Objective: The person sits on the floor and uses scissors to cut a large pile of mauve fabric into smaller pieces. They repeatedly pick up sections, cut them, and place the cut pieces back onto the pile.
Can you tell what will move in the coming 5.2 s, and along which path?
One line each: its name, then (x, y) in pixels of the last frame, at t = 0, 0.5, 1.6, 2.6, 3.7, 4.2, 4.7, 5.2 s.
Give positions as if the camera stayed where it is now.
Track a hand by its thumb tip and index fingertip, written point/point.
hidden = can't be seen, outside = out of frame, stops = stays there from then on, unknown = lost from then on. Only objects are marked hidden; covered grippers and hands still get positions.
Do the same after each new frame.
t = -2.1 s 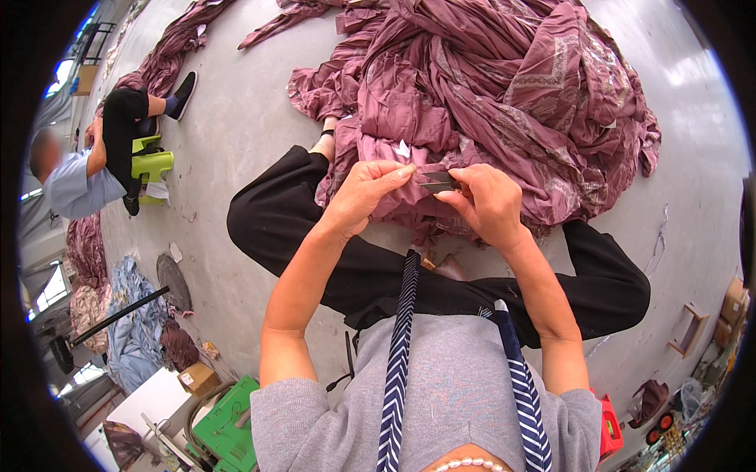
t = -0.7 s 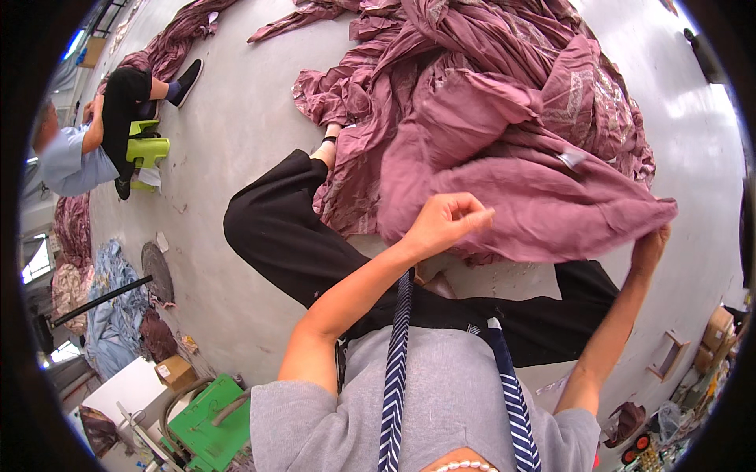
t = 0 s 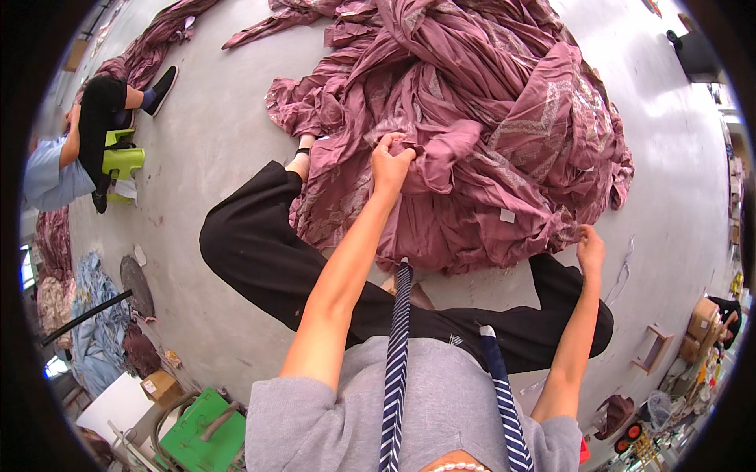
pile of mauve fabric: (461, 136) (478, 142) (498, 149) (507, 151) (494, 166) (476, 160) (456, 147) (461, 139)
small orange-handled scissors: hidden (518, 239) (555, 217) (542, 227) (581, 222) (573, 232) hidden hidden
left hand: (415, 151)/(410, 136) (485, 236)/(493, 235) (514, 215)/(516, 191) (512, 218)/(511, 213) (468, 165)/(472, 163) (389, 200)/(382, 194) (422, 227)/(401, 212) (520, 173)/(517, 166)
right hand: (580, 232)/(579, 221) (537, 217)/(520, 211) (547, 204)/(547, 202) (526, 216)/(526, 211) (577, 212)/(572, 215) (544, 193)/(558, 186) (506, 197)/(505, 186) (538, 163)/(540, 153)

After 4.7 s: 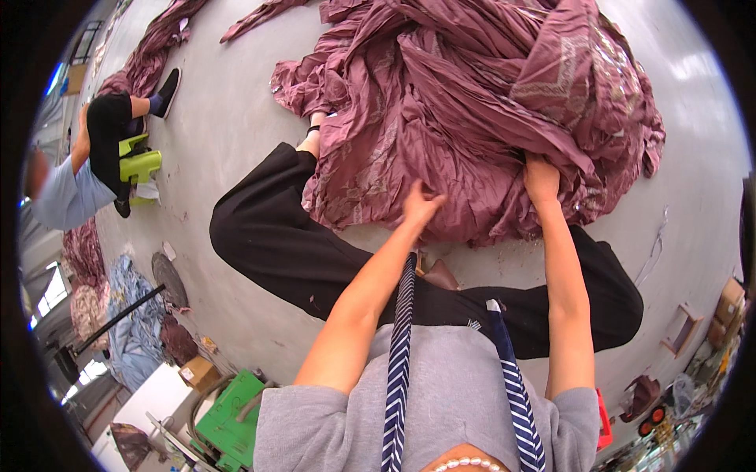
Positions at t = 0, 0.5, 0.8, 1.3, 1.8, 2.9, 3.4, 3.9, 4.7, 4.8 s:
pile of mauve fabric: (472, 112) (479, 103) (486, 113) (485, 127) (487, 121) (444, 82) (446, 85) (441, 78) (436, 72) (438, 70)
left hand: (443, 198)/(422, 183) (544, 137)/(541, 129) (555, 114)/(558, 117) (412, 203)/(411, 200) (381, 202)/(374, 195) (382, 180)/(381, 179) (464, 194)/(448, 190) (364, 137)/(353, 138) (363, 144)/(367, 144) (346, 144)/(355, 141)
right hand: (530, 164)/(529, 151) (564, 126)/(565, 115) (573, 108)/(575, 98) (551, 141)/(553, 130) (480, 187)/(480, 185) (450, 179)/(446, 177) (479, 177)/(481, 185) (468, 182)/(482, 174) (470, 170)/(463, 160) (467, 164)/(459, 159)

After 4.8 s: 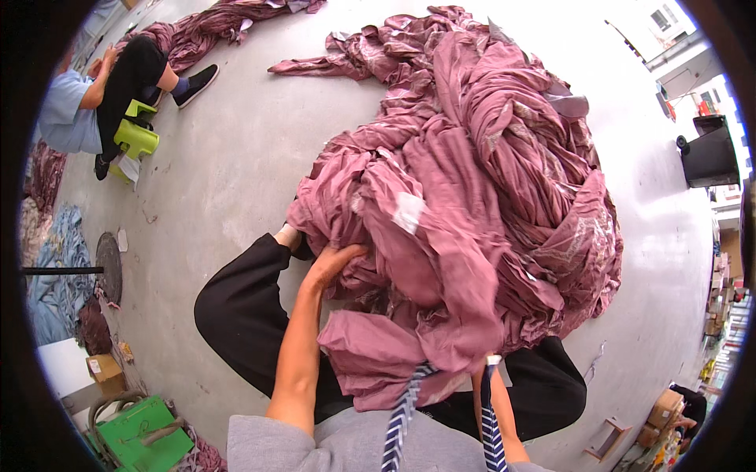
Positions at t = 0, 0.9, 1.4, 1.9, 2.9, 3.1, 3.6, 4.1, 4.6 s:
pile of mauve fabric: (461, 212) (447, 232) (467, 245) (467, 258) (462, 267) (464, 276) (464, 279) (473, 278) (470, 283)
small orange-handled scissors: hidden hidden hidden (492, 319) (452, 313) (483, 320) (527, 321) (535, 300) (539, 293)
left hand: (362, 250)/(366, 248) (363, 268)/(341, 252) (416, 356)/(407, 348) (394, 252)/(380, 237) (398, 335)/(397, 328) (399, 317)/(399, 312) (364, 242)/(359, 237) (405, 246)/(400, 230) (433, 346)/(431, 337)
right hand: (453, 297)/(444, 288) (448, 307)/(448, 308) (424, 331)/(427, 325) (482, 314)/(480, 311) (442, 312)/(445, 311) (472, 318)/(472, 317) (540, 297)/(537, 300) (550, 279)/(545, 282) (558, 272)/(553, 273)

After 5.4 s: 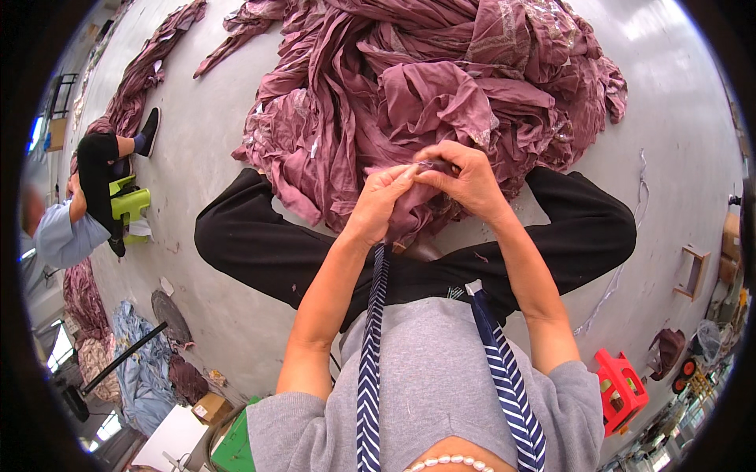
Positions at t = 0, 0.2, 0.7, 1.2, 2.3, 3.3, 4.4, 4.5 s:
pile of mauve fabric: (425, 106) (420, 107) (427, 108) (429, 105) (427, 101) (424, 93) (411, 95) (417, 97)
small orange-handled scissors: (450, 169) (473, 158) (504, 155) (493, 157) hidden hidden hidden hidden
left hand: (412, 172)/(427, 168) (409, 173)/(422, 171) (421, 191)/(422, 182) (407, 193)/(396, 189) (403, 200)/(397, 196) (406, 219)/(395, 218) (352, 178)/(328, 170) (346, 176)/(316, 168)
right hand: (427, 173)/(428, 153) (444, 147)/(445, 151) (480, 147)/(477, 154) (472, 147)/(470, 150) (432, 178)/(434, 157) (462, 148)/(466, 139) (603, 84)/(609, 72) (587, 92)/(592, 81)

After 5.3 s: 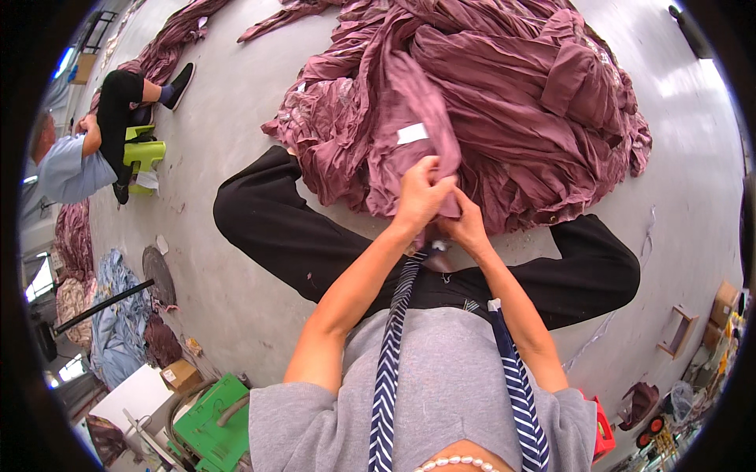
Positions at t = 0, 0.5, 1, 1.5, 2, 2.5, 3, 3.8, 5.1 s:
pile of mauve fabric: (455, 112) (466, 123) (464, 117) (455, 112) (466, 107) (474, 108) (472, 107) (481, 106) (485, 112)
small orange-handled scissors: hidden hidden hidden hidden hidden hidden (518, 176) (498, 208) (499, 231)
left hand: (449, 179)/(444, 165) (421, 197)/(420, 182) (479, 224)/(461, 178) (474, 166)/(472, 147) (473, 174)/(469, 167) (480, 192)/(476, 174) (477, 194)/(480, 175) (472, 204)/(484, 185) (460, 202)/(448, 191)
right hand: (436, 213)/(443, 183) (560, 160)/(549, 142) (549, 151)/(538, 135) (528, 175)/(509, 158) (525, 195)/(530, 190) (486, 189)/(491, 181) (512, 180)/(519, 169) (498, 210)/(507, 209) (488, 230)/(507, 213)

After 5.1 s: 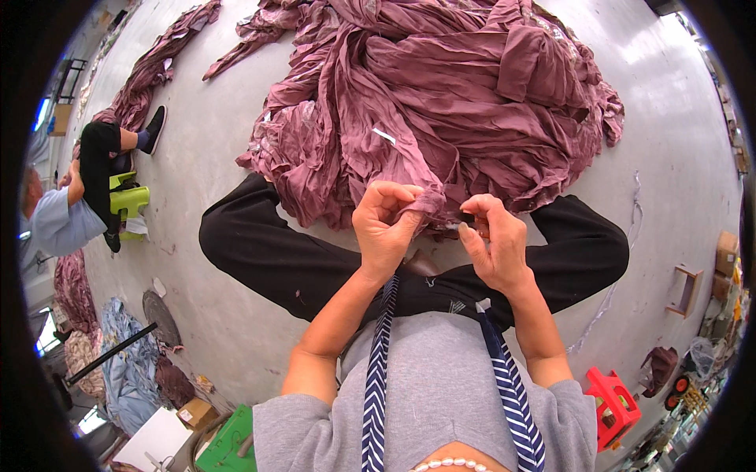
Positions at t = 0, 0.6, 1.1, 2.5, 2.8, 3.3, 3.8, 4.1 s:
small orange-handled scissors: (465, 227) (462, 205) (455, 210) (463, 221) (462, 221) (461, 224) (459, 228) (695, 141)
left hand: (422, 205)/(407, 196) (423, 205)/(410, 199) (430, 215)/(422, 209) (416, 210)/(429, 216) (409, 216)/(426, 217) (406, 209)/(426, 215) (415, 203)/(437, 215) (326, 170)/(338, 166)
right hand: (454, 227)/(470, 207) (457, 213)/(468, 203) (447, 216)/(463, 201) (456, 228)/(468, 210) (452, 228)/(466, 215) (447, 233)/(462, 214) (431, 240)/(432, 204) (692, 126)/(686, 120)

